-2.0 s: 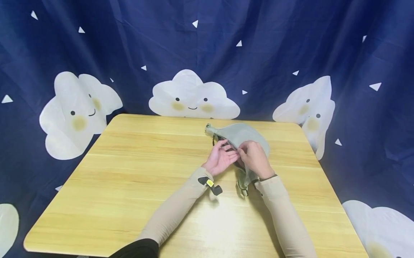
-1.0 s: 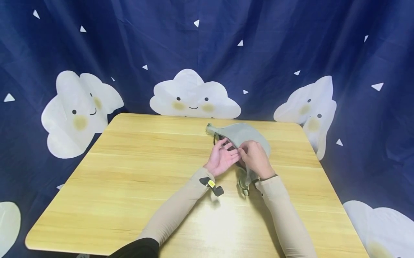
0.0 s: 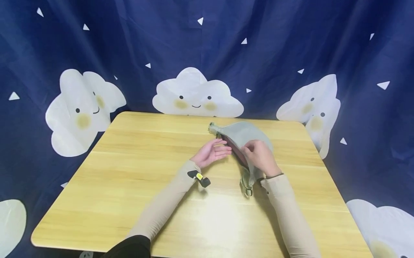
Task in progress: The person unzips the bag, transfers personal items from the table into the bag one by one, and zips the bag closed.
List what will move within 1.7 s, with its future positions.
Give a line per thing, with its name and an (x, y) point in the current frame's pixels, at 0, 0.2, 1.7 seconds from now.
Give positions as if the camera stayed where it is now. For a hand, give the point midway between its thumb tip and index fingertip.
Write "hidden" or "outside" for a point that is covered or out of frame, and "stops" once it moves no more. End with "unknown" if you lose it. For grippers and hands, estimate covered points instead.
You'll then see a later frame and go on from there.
left hand: (223, 141) (212, 136) unknown

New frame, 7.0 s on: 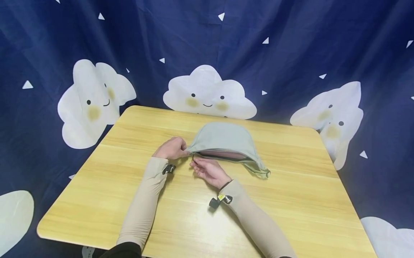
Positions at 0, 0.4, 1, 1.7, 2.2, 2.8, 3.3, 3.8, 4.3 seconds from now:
right hand: (192, 161) (193, 162) (198, 161) (203, 160) (205, 160) (208, 159) (209, 159) (211, 159) (213, 159)

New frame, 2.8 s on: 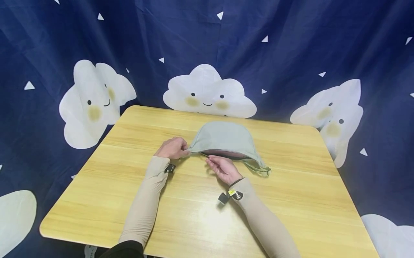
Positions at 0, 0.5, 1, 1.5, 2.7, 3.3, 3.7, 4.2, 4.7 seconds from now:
right hand: (208, 158) (209, 158) (211, 158) (213, 158) (221, 159) (219, 159) (220, 158) (222, 159) (219, 163)

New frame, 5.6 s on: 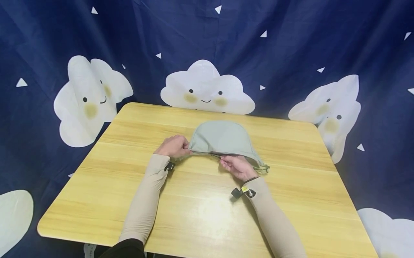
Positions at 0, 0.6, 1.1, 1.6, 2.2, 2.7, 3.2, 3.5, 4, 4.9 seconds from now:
left hand: (186, 153) (186, 154) (186, 155) (186, 155) (184, 154) (185, 155) (201, 143) (213, 141) (214, 139) (210, 145)
right hand: (220, 160) (214, 161) (198, 164) (208, 162) (217, 160) (224, 158) (214, 164) (215, 163) (213, 166) (216, 163)

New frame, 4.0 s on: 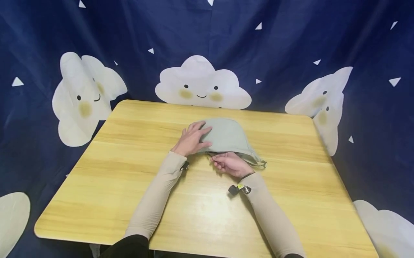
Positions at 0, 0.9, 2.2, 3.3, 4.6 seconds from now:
gray-green zippered bag: (221, 136) (221, 136) (220, 135) (208, 130) (206, 131)
left hand: (210, 136) (207, 141) (198, 147) (175, 145) (175, 146)
right hand: (210, 162) (213, 160) (212, 157) (236, 152) (208, 153)

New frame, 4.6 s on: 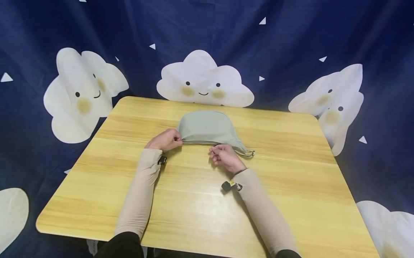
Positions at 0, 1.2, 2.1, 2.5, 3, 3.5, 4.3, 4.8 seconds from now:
right hand: (209, 152) (214, 149) (218, 150) (218, 150) (220, 150) (220, 151) (224, 151) (226, 151)

